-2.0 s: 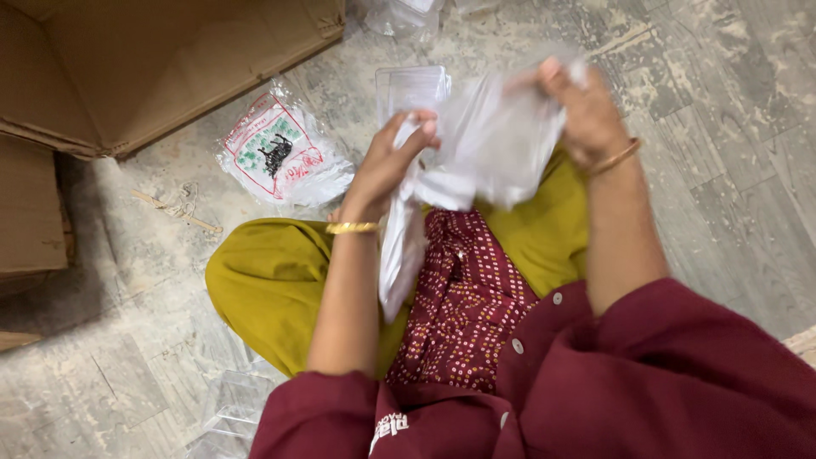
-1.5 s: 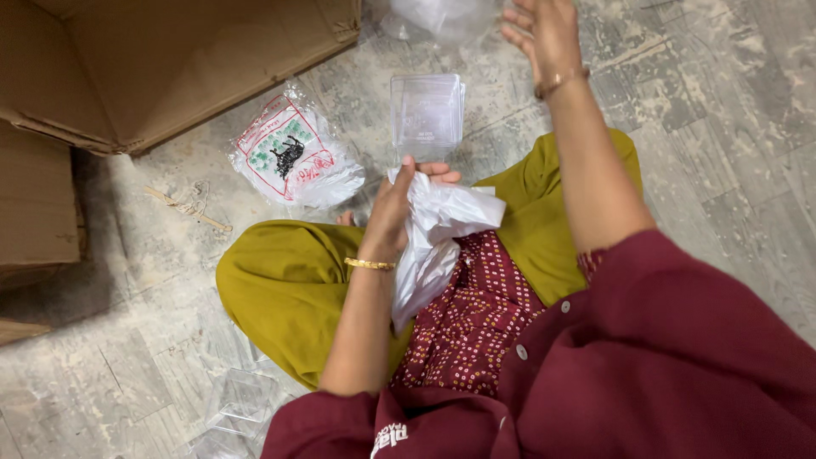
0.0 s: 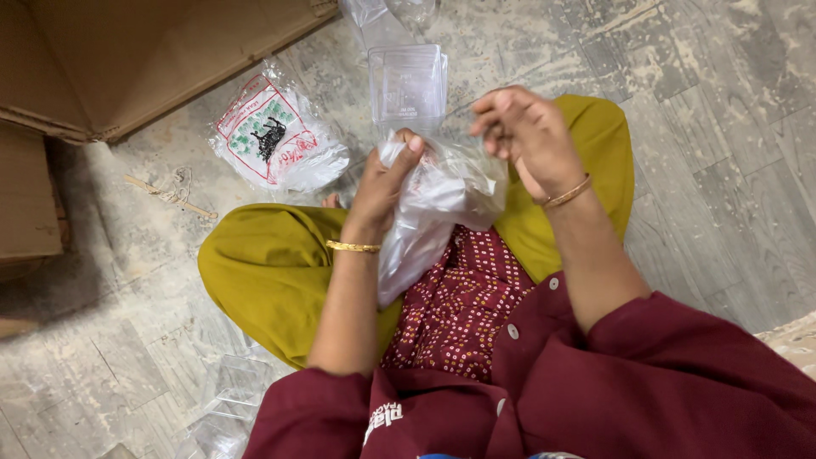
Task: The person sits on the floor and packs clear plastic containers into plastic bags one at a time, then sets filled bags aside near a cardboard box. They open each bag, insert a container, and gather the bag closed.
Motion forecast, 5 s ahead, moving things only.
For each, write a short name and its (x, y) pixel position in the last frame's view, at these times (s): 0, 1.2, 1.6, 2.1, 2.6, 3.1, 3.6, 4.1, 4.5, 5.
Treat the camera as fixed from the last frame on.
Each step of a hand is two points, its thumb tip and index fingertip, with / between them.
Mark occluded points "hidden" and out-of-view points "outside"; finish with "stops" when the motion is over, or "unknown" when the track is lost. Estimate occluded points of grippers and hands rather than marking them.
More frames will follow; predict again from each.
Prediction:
bunch of white plastic bags: (414, 229) (372, 153) (387, 180) (384, 182) (383, 217) (395, 205) (398, 199) (402, 210) (371, 186) (385, 165)
clear plastic container: (407, 83) (407, 83) (407, 83) (429, 89) (484, 64) (449, 48) (424, 37) stops
thin translucent plastic bag: (459, 181) (416, 115) (436, 121) (460, 98) (489, 71) (460, 50) (433, 31) stops
thin translucent plastic bag: hidden hidden hidden hidden hidden hidden hidden (422, 157) (427, 123) (428, 114)
left hand: (419, 141)/(423, 154) (362, 60)/(341, 61) (375, 72)/(384, 72) (393, 94)/(382, 84) (383, 118)/(388, 119) (378, 129)/(405, 135) (380, 130)/(406, 127) (404, 141)/(411, 140) (392, 92)/(382, 90) (384, 60)/(382, 65)
right hand: (496, 106)/(478, 111) (460, 35)/(441, 22) (468, 43)/(463, 35) (457, 94)/(449, 84) (512, 12)/(500, 28) unknown

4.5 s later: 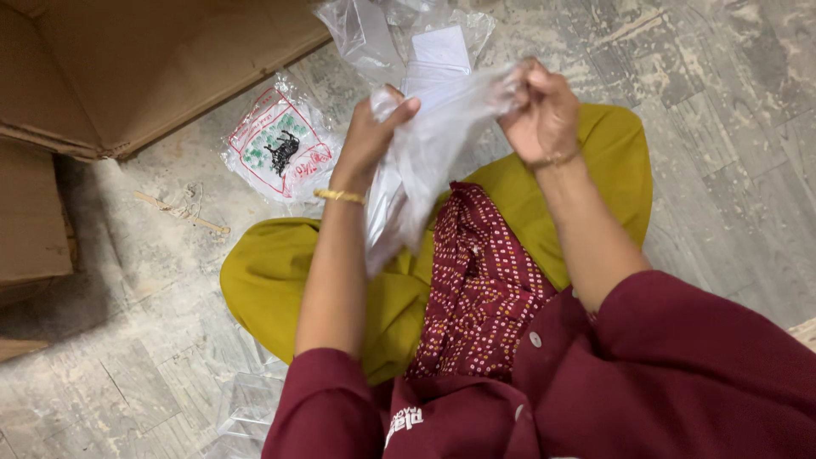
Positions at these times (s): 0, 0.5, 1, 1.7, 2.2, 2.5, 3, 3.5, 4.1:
bunch of white plastic bags: (389, 198) (398, 176) (396, 200) (375, 217) (382, 228) (386, 239) (390, 238) (392, 240) (386, 225)
clear plastic container: (358, 34) (358, 34) (358, 34) (358, 34) (358, 34) (358, 34) (350, 17) (367, 3) outside
thin translucent plastic bag: (363, 42) (363, 42) (363, 42) (363, 42) (363, 42) (363, 42) (350, 17) (371, 19) outside
clear plastic container: (440, 50) (440, 50) (440, 50) (440, 50) (448, 48) outside outside outside hidden
thin translucent plastic bag: (449, 45) (449, 45) (449, 45) (449, 45) (449, 54) outside outside outside hidden
clear plastic container: (433, 92) (433, 92) (453, 112) (513, 92) outside hidden hidden hidden hidden
thin translucent plastic bag: (446, 134) (441, 124) (451, 123) (519, 92) outside hidden hidden hidden hidden
left hand: (411, 103)/(400, 102) (398, 72)/(395, 76) (406, 107)/(392, 93) (403, 116)/(380, 106) (427, 165)/(397, 173) (431, 179)/(403, 181) (434, 176)/(406, 179) (432, 173)/(407, 176) (428, 164)/(400, 165)
right hand: (519, 79)/(514, 88) (477, 63)/(464, 54) (476, 87)/(464, 85) (524, 45)/(546, 57) (485, 26)/(473, 41) outside (367, 69)/outside (381, 18)/outside outside

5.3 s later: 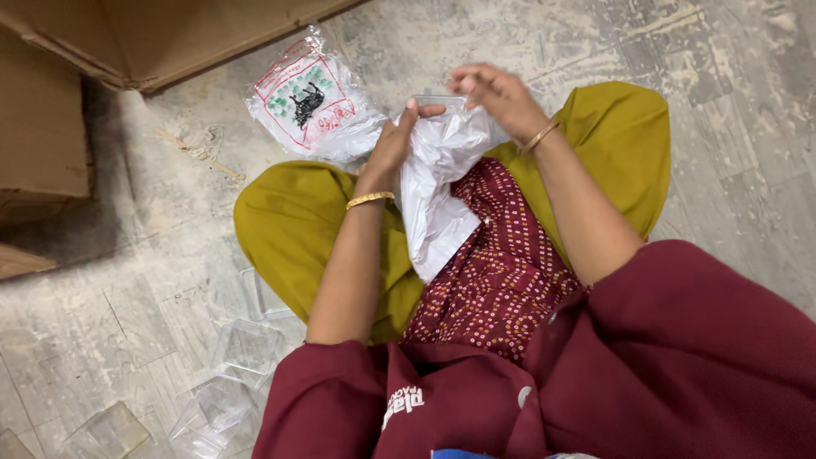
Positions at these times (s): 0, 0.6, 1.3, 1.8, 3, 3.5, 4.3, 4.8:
bunch of white plastic bags: (436, 191) (434, 196) (438, 199) (416, 192) (416, 233) (383, 155) (423, 165) (429, 179)
clear plastic container: (442, 112) (442, 112) (442, 112) hidden (428, 172) (482, 66) hidden hidden
thin translucent plastic bag: hidden hidden (450, 157) (446, 139) (420, 167) (484, 65) hidden hidden
left hand: (413, 99)/(442, 112) (440, 130)/(444, 121) (430, 117)/(432, 128) (406, 98)/(387, 101) (434, 94)/(434, 100) (333, 58)/(353, 60) (420, 91)/(425, 91) (437, 96)/(439, 107)
right hand: (465, 88)/(456, 76) (457, 135)/(458, 133) (476, 110)/(466, 120) (471, 79)/(461, 74) (448, 105)/(420, 121) (536, 11)/(516, 33) (442, 100)/(441, 96) (461, 83)/(456, 86)

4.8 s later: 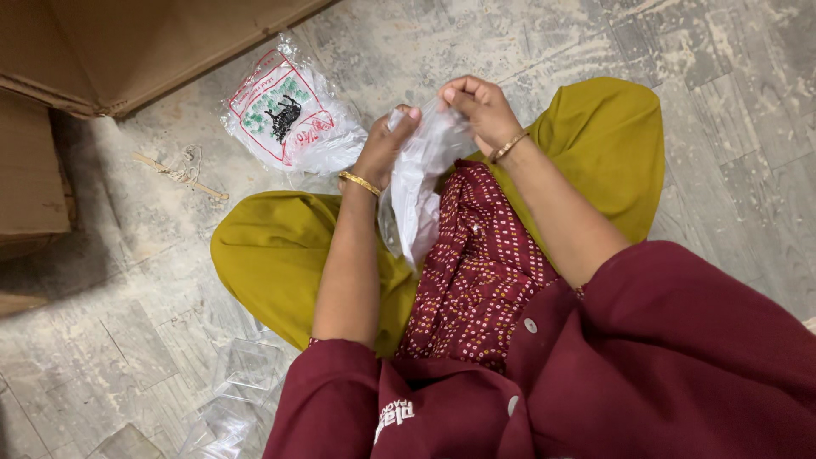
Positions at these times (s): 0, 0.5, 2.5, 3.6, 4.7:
bunch of white plastic bags: (414, 191) (411, 211) (419, 193) (425, 209) (414, 201)
thin translucent plastic bag: (433, 143) (445, 160) hidden outside hidden
left hand: (416, 106)/(419, 115) (414, 109)/(395, 107) (421, 106)/(422, 103) (432, 129)/(436, 129) (415, 109)/(418, 107)
right hand: (440, 89)/(435, 91) (457, 77)/(447, 74) unknown

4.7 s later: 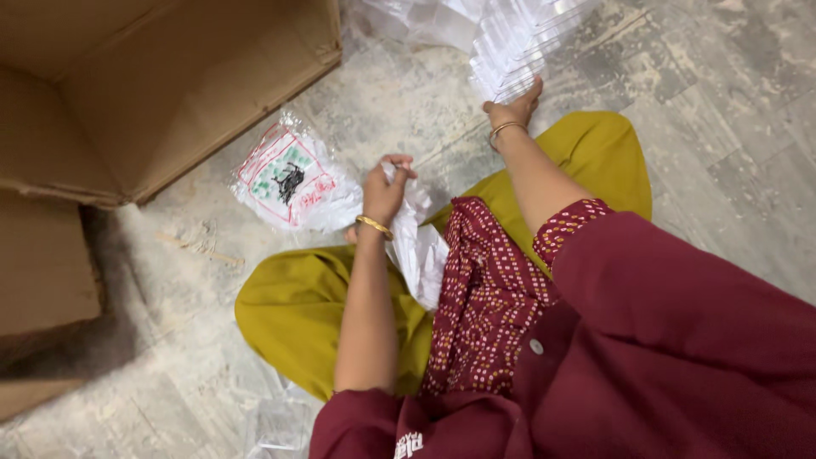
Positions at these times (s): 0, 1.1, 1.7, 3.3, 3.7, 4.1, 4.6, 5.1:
bunch of white plastic bags: (418, 242) (417, 255) (430, 252) (428, 200) (419, 209) (447, 241) (434, 262) (451, 221)
tall stack of clear containers: (525, 41) (410, 110) (431, 110) stops
clear plastic container: hidden hidden hidden hidden (434, 62) (479, 69) (527, 144) hidden
thin translucent plastic bag: hidden hidden hidden (448, 98) (527, 63) (498, 69) (525, 136) hidden
left hand: (408, 159)/(410, 156) (369, 173)/(401, 172) (412, 176)/(423, 172) (328, 59)/(346, 46) (373, 60)/(391, 52) (404, 105)/(413, 91) (461, 159)/(459, 134) (404, 146)/(439, 131)
right hand: (476, 100)/(548, 58) (424, 160)/(444, 110) (445, 188)/(446, 175) unknown

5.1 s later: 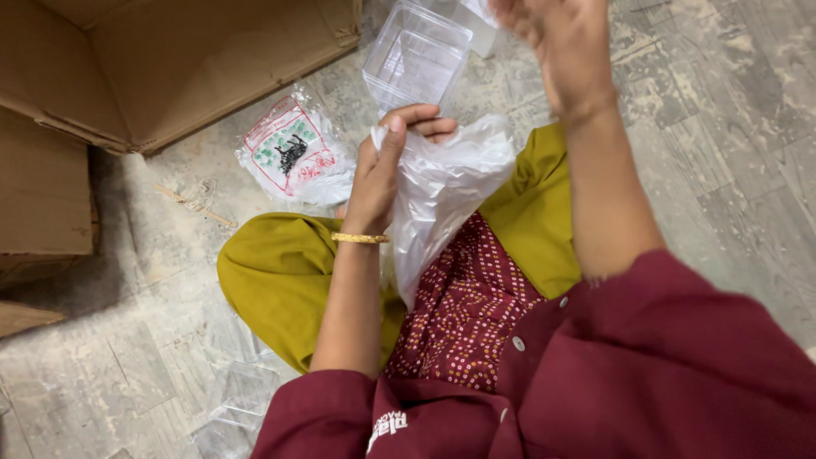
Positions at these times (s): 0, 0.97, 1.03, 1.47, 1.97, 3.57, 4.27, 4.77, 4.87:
bunch of white plastic bags: (433, 198) (435, 211) (437, 221) (406, 205) (415, 198) (431, 202) (429, 202) (433, 215) (429, 220)
thin translucent plastic bag: hidden (452, 167) (456, 170) (451, 108) (484, 76) hidden hidden hidden hidden
left hand: (396, 116)/(433, 111) (432, 140)/(432, 134) (433, 139)/(438, 143) (371, 95)/(366, 114) (365, 67)/(366, 61) (383, 127)/(419, 131) (434, 155)/(432, 134) (423, 143)/(427, 159) (421, 137)/(428, 157)
right hand: (525, 17)/(507, 16) (467, 122)/(458, 117) (466, 116)/(457, 111) outside/(459, 9) unknown

